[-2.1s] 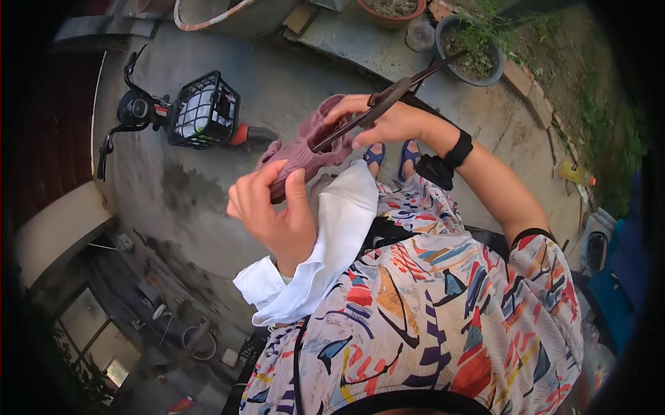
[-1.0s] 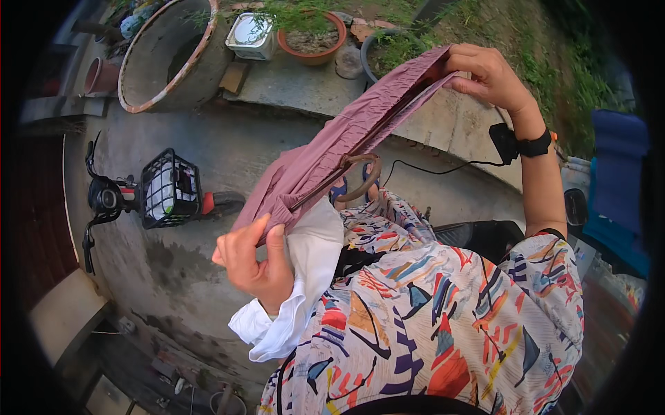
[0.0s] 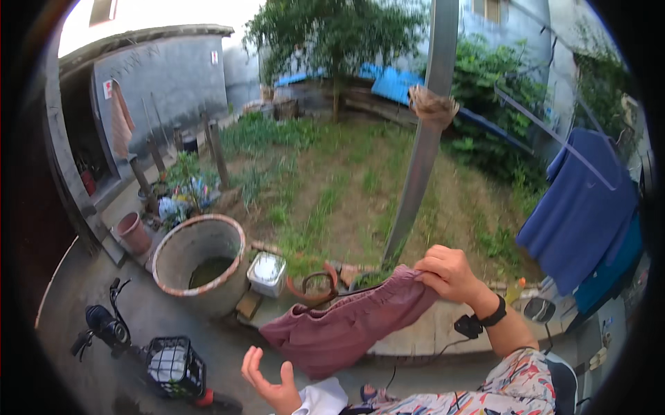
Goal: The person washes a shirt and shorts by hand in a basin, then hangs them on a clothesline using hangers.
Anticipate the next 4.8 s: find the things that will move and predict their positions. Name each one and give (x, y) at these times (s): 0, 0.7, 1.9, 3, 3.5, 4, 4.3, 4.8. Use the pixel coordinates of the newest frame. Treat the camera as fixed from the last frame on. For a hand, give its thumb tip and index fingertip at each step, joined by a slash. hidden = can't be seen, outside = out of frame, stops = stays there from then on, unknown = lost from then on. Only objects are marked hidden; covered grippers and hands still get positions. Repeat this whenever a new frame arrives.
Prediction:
mauve shorts: (348, 325) (368, 57) (229, 247) stops
dark brown clothes hanger: (324, 290) outside hidden hidden hidden hidden hidden hidden
white T-shirt with colorful print: (323, 398) (324, 403) outside outside outside outside hidden hidden
left hand: (280, 359)/(264, 354) (316, 367)/(320, 365) (295, 395)/(300, 394) (214, 403)/(223, 399) outside outside unknown
right hand: (420, 276)/(422, 270) outside (344, 222)/(352, 173) (265, 369)/(259, 364) outside outside unknown

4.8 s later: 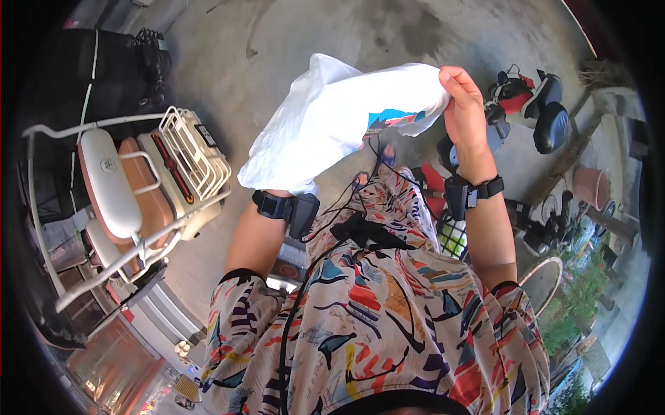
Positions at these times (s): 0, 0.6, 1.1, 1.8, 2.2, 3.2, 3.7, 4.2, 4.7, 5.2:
white T-shirt with colorful print: (335, 119) outside outside hidden hidden hidden outside hidden outside outside
left hand: (364, 131)/(368, 84) outside unknown
right hand: (446, 76)/(439, 70) outside outside unknown

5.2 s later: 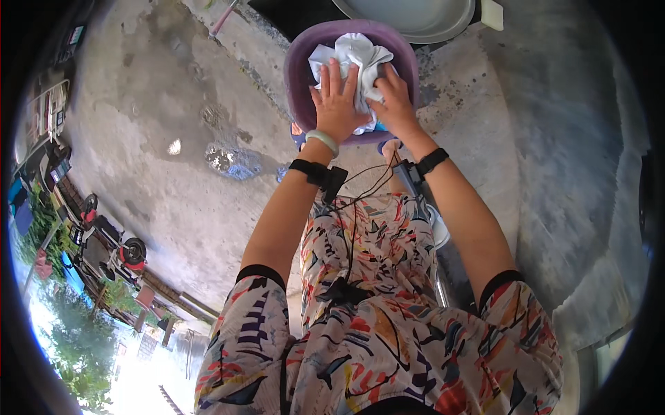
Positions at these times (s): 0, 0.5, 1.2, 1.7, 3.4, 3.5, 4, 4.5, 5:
white T-shirt with colorful print: (355, 75) (349, 80) (351, 92) (369, 99) (313, 108) (316, 106) (304, 103) (315, 94) (315, 94)
pale soap bar: (492, 15) (492, 15) (492, 15) (492, 15) (435, 34) (441, 35) (448, 35) (351, 85) (329, 96)
left hand: (367, 116)/(353, 64) (354, 106)/(346, 67) (350, 110)/(342, 81) (348, 90)/(344, 71) (309, 93)/(311, 94) (309, 91)/(311, 92) (275, 101)/(289, 97) (289, 98)/(310, 91) (305, 105)/(329, 95)
right hand: (370, 98)/(372, 77) (363, 95)/(359, 81) (369, 99)/(366, 86) (399, 98)/(392, 89) (429, 42)/(452, 27) (430, 42)/(452, 25) (435, 43)/(451, 33) (353, 103)/(355, 75) (351, 108)/(328, 76)

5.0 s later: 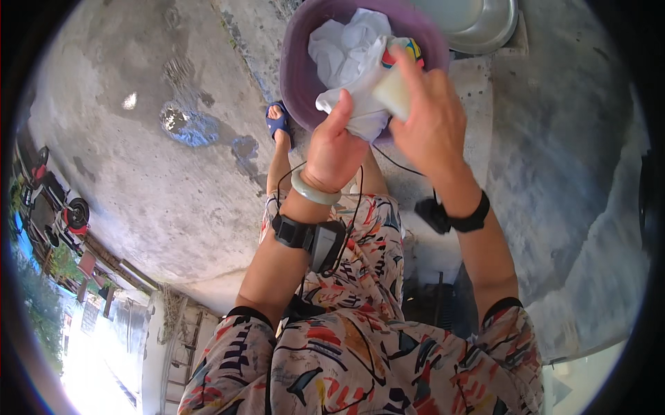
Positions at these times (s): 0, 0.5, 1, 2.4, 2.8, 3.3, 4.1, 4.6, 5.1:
white T-shirt with colorful print: (359, 71) (354, 73) (357, 73) (351, 62) (370, 74) (355, 70) (347, 66) (366, 72) (387, 62)
pale soap bar: (395, 93) (402, 87) (418, 80) (395, 112) (461, 84) (537, 55) (513, 35) (533, 43) (533, 43)
left hand: (339, 88)/(378, 78) (343, 90)/(378, 74) (337, 90)/(380, 74) (332, 101)/(377, 91) (339, 101)/(376, 86) (282, 87)/(333, 70) (283, 84)/(334, 66) (374, 111)/(386, 91) (388, 53)/(402, 65)
right hand: (407, 110)/(397, 51) (416, 101)/(407, 39) (429, 94)/(418, 36) (388, 114)/(373, 66) (410, 103)/(409, 48) (512, 51)/(545, 52) (510, 26)/(533, 46) (358, 76)/(331, 68) (401, 55)/(385, 60)

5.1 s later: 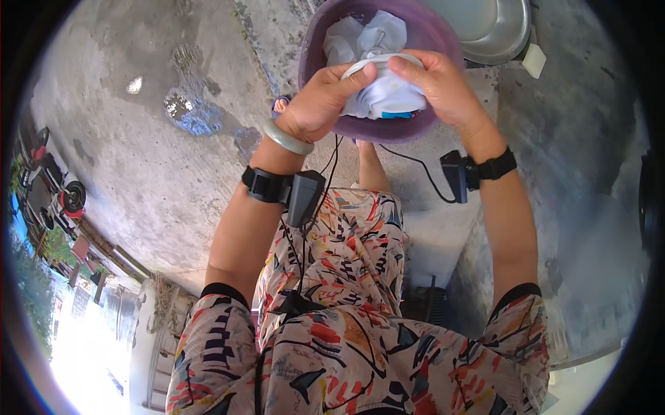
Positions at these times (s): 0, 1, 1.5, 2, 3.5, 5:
white T-shirt with colorful print: (374, 73) (376, 55) (359, 48) (361, 48) (365, 50) (386, 74)
left hand: (373, 64)/(392, 76) (381, 53)/(400, 89) (371, 53)/(376, 77) (389, 65)/(370, 55) (372, 55)/(390, 84) (365, 58)/(399, 71)
right hand: (387, 66)/(375, 70) (394, 56)/(396, 73) (368, 68)/(383, 83) (374, 60)/(387, 77) (361, 68)/(384, 87) (402, 48)/(401, 66)

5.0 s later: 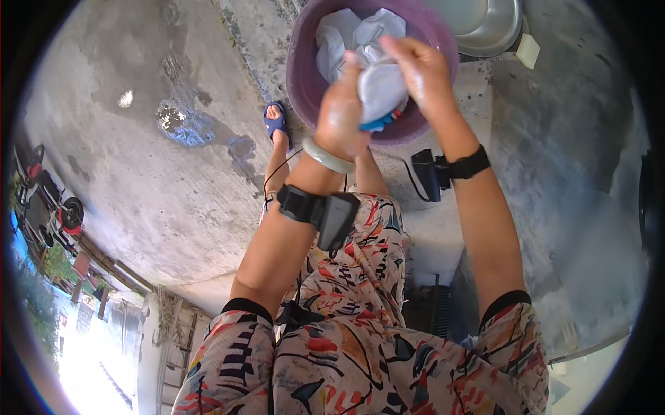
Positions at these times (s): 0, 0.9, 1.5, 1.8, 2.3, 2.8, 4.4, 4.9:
white T-shirt with colorful print: (371, 73) (354, 83) (384, 65) (380, 70) (344, 74) (293, 88) (369, 90) (378, 92)
pale soap bar: (528, 51) (528, 51) (528, 51) (528, 51) (528, 51) (505, 51) (386, 75) (467, 62)
left hand: (347, 58)/(386, 69) (235, 98)/(289, 58) (312, 73)/(339, 55) (289, 44)/(342, 27) (366, 101)/(354, 61) (306, 113)/(290, 84) (397, 86)/(405, 63) (394, 107)/(398, 68)
right hand: (387, 44)/(387, 64) (448, 96)/(457, 86) (464, 59)/(462, 37) (490, 48)/(479, 20) (501, 48)/(517, 41) (491, 50)/(518, 50) (366, 84)/(389, 49) (444, 51)/(460, 43)

